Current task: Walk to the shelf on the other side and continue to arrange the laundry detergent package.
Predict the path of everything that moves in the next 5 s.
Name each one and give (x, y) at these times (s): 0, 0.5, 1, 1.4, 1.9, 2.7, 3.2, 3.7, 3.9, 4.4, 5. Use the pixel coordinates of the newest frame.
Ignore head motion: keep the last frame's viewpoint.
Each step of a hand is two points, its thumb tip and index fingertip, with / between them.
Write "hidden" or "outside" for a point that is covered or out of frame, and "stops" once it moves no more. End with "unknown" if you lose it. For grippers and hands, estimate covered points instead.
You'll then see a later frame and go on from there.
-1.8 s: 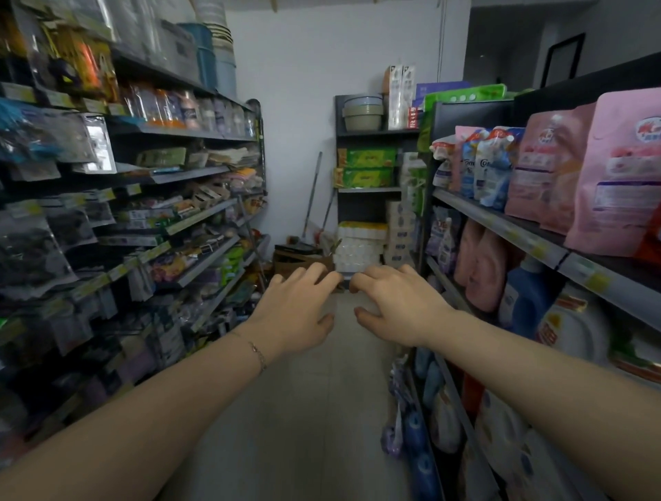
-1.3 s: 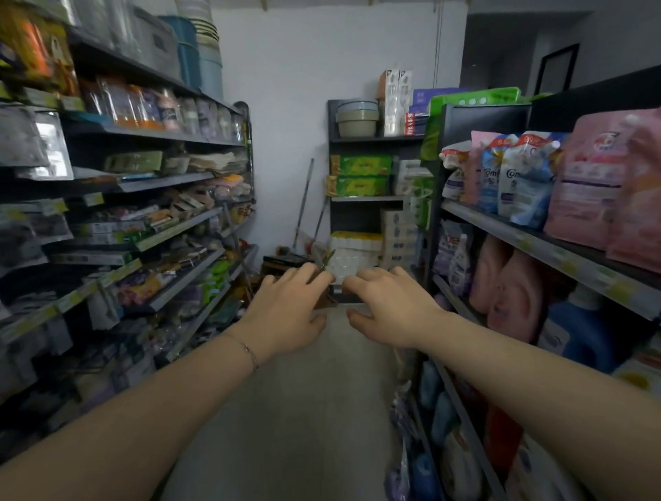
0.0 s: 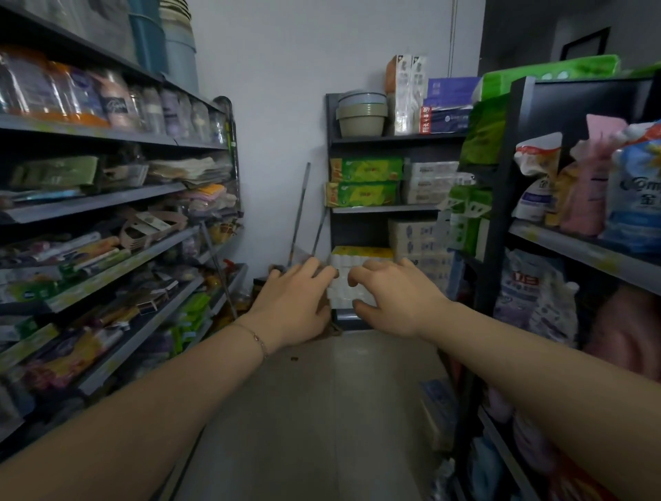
white and yellow Comfort pouch: (537, 180) (537, 180) (537, 180) (537, 180) (537, 180) (537, 180) (535, 179) (546, 178) (548, 177) (548, 178) (556, 176)
white and yellow Comfort pouch: (563, 196) (563, 196) (563, 196) (563, 196) (563, 196) (563, 196) (576, 174) (584, 175) (592, 176) (608, 184) (585, 180)
left hand: (335, 300)/(340, 268) (350, 252)/(353, 230) (359, 230)/(363, 213) (376, 214)/(381, 199) (427, 217)/(436, 201) (505, 211)/(512, 202) (527, 205)/(521, 195) (542, 205)/(534, 186) (545, 205)/(532, 183) (540, 211)/(528, 183) (560, 189)/(537, 180)
right hand: (350, 297)/(349, 277) (355, 246)/(354, 234) (363, 225)/(362, 217) (379, 211)/(382, 205) (430, 213)/(436, 207) (518, 209)/(526, 215) (540, 219)/(542, 219) (551, 211)/(555, 208) (560, 212)/(561, 202) (590, 212)/(585, 204) (544, 213)/(547, 213)

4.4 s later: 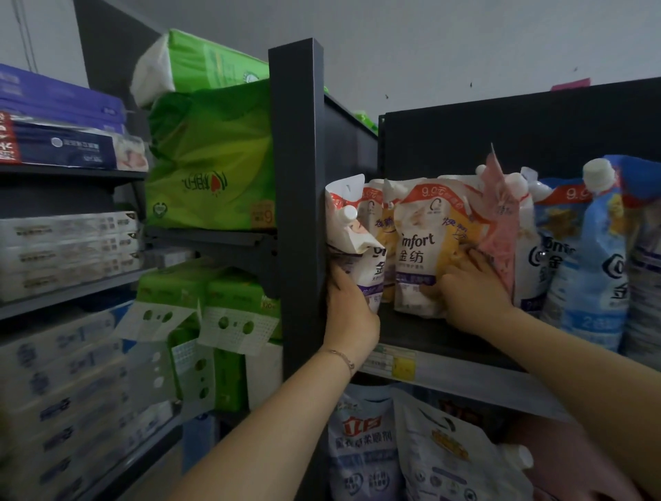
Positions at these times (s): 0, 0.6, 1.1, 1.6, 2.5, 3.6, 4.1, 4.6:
white and yellow Comfort pouch: (356, 245) (364, 241) (375, 239) (380, 239) (370, 242) (386, 242) (380, 242) (366, 242)
left hand: (376, 306)/(331, 256) (396, 264)/(338, 249) (382, 269)/(365, 253) (420, 244)/(385, 244) (388, 269)/(355, 262) (378, 292)/(349, 267) (358, 287)/(330, 256) (357, 287)/(329, 270)
right hand: (436, 294)/(413, 280) (384, 309)/(386, 307) (387, 293)/(392, 276) (394, 293)/(387, 270) (402, 303)/(387, 280) (381, 318)/(389, 280) (379, 307)/(395, 284) (388, 310)/(391, 283)

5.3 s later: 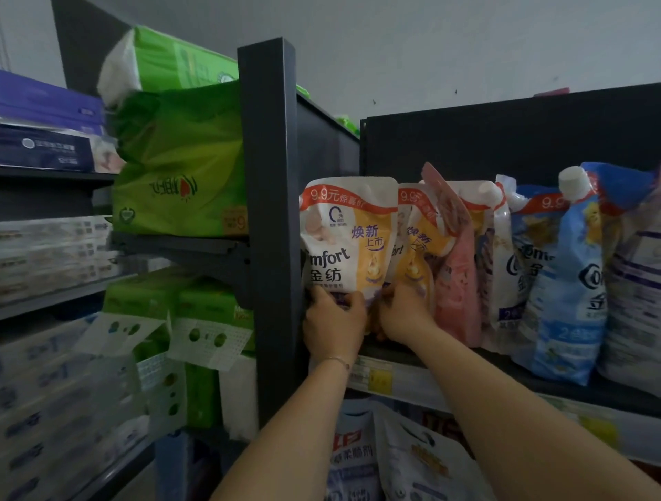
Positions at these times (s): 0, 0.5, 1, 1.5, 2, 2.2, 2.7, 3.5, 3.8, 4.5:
white and yellow Comfort pouch: (348, 243) (338, 246) (345, 244) (343, 250) (340, 247) (340, 246) (339, 255) (320, 256) stops
white and yellow Comfort pouch: (416, 250) (412, 249) (412, 247) (414, 255) (412, 253) (407, 258) (404, 257) (388, 260) (375, 249) (369, 254)
left hand: (350, 293)/(334, 293) (356, 279)/(317, 285) (354, 274)/(319, 274) (355, 275)/(326, 276) (378, 303)/(356, 281) (370, 301)/(354, 275) (361, 293)/(363, 287) (393, 260)/(384, 251) (385, 255)/(367, 236) (400, 294)/(348, 253)
right hand: (376, 301)/(374, 300) (381, 296)/(378, 301) (378, 295)/(381, 304) (401, 299)/(406, 305) (403, 293)/(422, 280) (387, 277)/(396, 285) (382, 268)/(405, 297) (396, 237)/(396, 271) (387, 224)/(389, 262) (393, 268)/(393, 279)

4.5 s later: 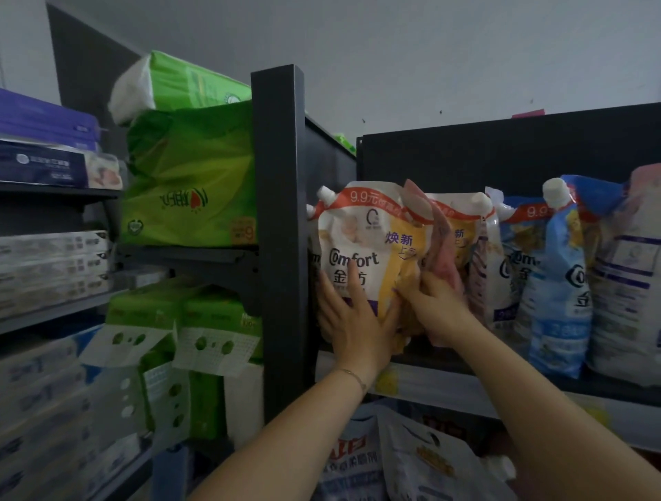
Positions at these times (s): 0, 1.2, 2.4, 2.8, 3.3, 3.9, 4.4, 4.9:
white and yellow Comfort pouch: (372, 260) (348, 264) (343, 267) stops
pink detergent pouch: (442, 253) (442, 253) (445, 261) (445, 265) (447, 264) (446, 271) (446, 266) (443, 262)
left hand: (402, 297)/(351, 259) (379, 296)/(359, 248) (471, 326)/(423, 281) (460, 322)/(440, 305) (471, 328)/(435, 307) (454, 315)/(426, 301) (465, 318)/(418, 297) (431, 302)/(426, 292)
right hand: (395, 273)/(394, 284) (376, 304)/(380, 310) (467, 312)/(463, 328) (466, 313)/(467, 329) (476, 307)/(473, 322) (482, 306)/(517, 290) (480, 309)/(483, 289) (474, 323)/(475, 289)

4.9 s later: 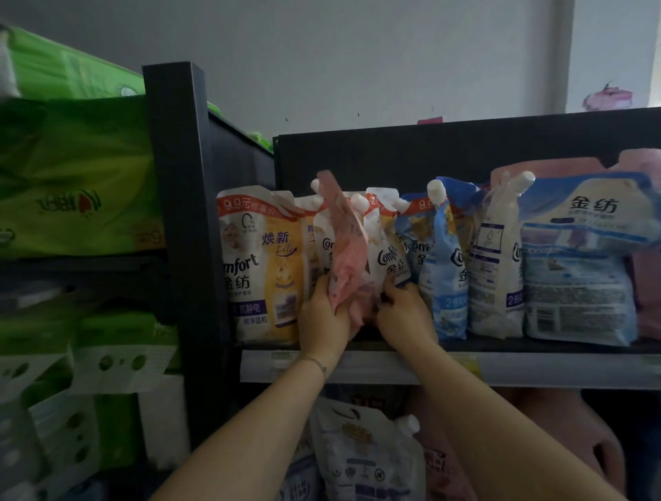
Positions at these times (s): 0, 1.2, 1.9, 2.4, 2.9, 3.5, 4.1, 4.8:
pink detergent pouch: (349, 253) (326, 252) (354, 264) (365, 261) (402, 275) (365, 261) (319, 282) (271, 284)
white and yellow Comfort pouch: (384, 256) (347, 241) (333, 250) stops
white and yellow Comfort pouch: (497, 258) (497, 258) (497, 258) (497, 258) (498, 254) (500, 249) (404, 261) (365, 263)
left hand: (345, 290)/(342, 282) (319, 279)/(305, 255) (345, 287)/(344, 274) (360, 288)/(347, 275) (387, 319)/(373, 293) (364, 292)/(346, 282) (315, 318)/(305, 311) (265, 313)/(244, 294)
right hand: (383, 305)/(384, 275) (350, 271)/(351, 283) (388, 275)/(383, 281) (444, 288)/(450, 319) (489, 289)/(501, 311) (493, 255)/(498, 283) (377, 318)/(381, 343) (331, 310)/(328, 319)

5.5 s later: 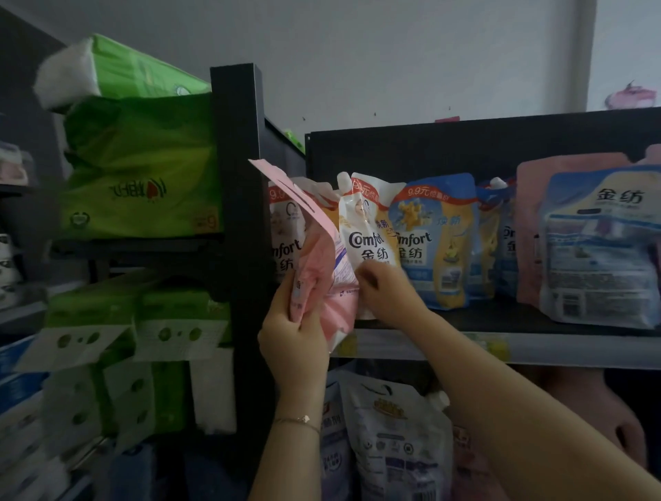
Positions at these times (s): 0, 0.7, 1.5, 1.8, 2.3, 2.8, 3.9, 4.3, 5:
pink detergent pouch: (323, 263) (318, 264) (316, 266) (317, 265) (318, 262) (375, 246) (400, 243) stops
blue Comfort pouch: (434, 243) (439, 243) (459, 240) (459, 240) (459, 240) (459, 240) (488, 237) (486, 228) (481, 235)
white and yellow Comfort pouch: (367, 243) (369, 247) (370, 244) (371, 245) (375, 243) (389, 194) hidden hidden hidden
left hand: (317, 290)/(297, 271) (311, 295)/(295, 271) (313, 296)/(295, 277) (312, 298)/(294, 278) (314, 293)/(299, 275) (396, 280)/(353, 264) (445, 274)/(397, 261) (512, 302)/(517, 284) (498, 301)/(473, 269)
right hand: (359, 278)/(357, 280) (455, 274)/(485, 274) (346, 293)/(385, 235) (354, 299)/(390, 233) (343, 289)/(387, 234) (392, 253)/(385, 264) (481, 274)/(481, 278) (511, 279)/(521, 280) (500, 288)/(509, 291)

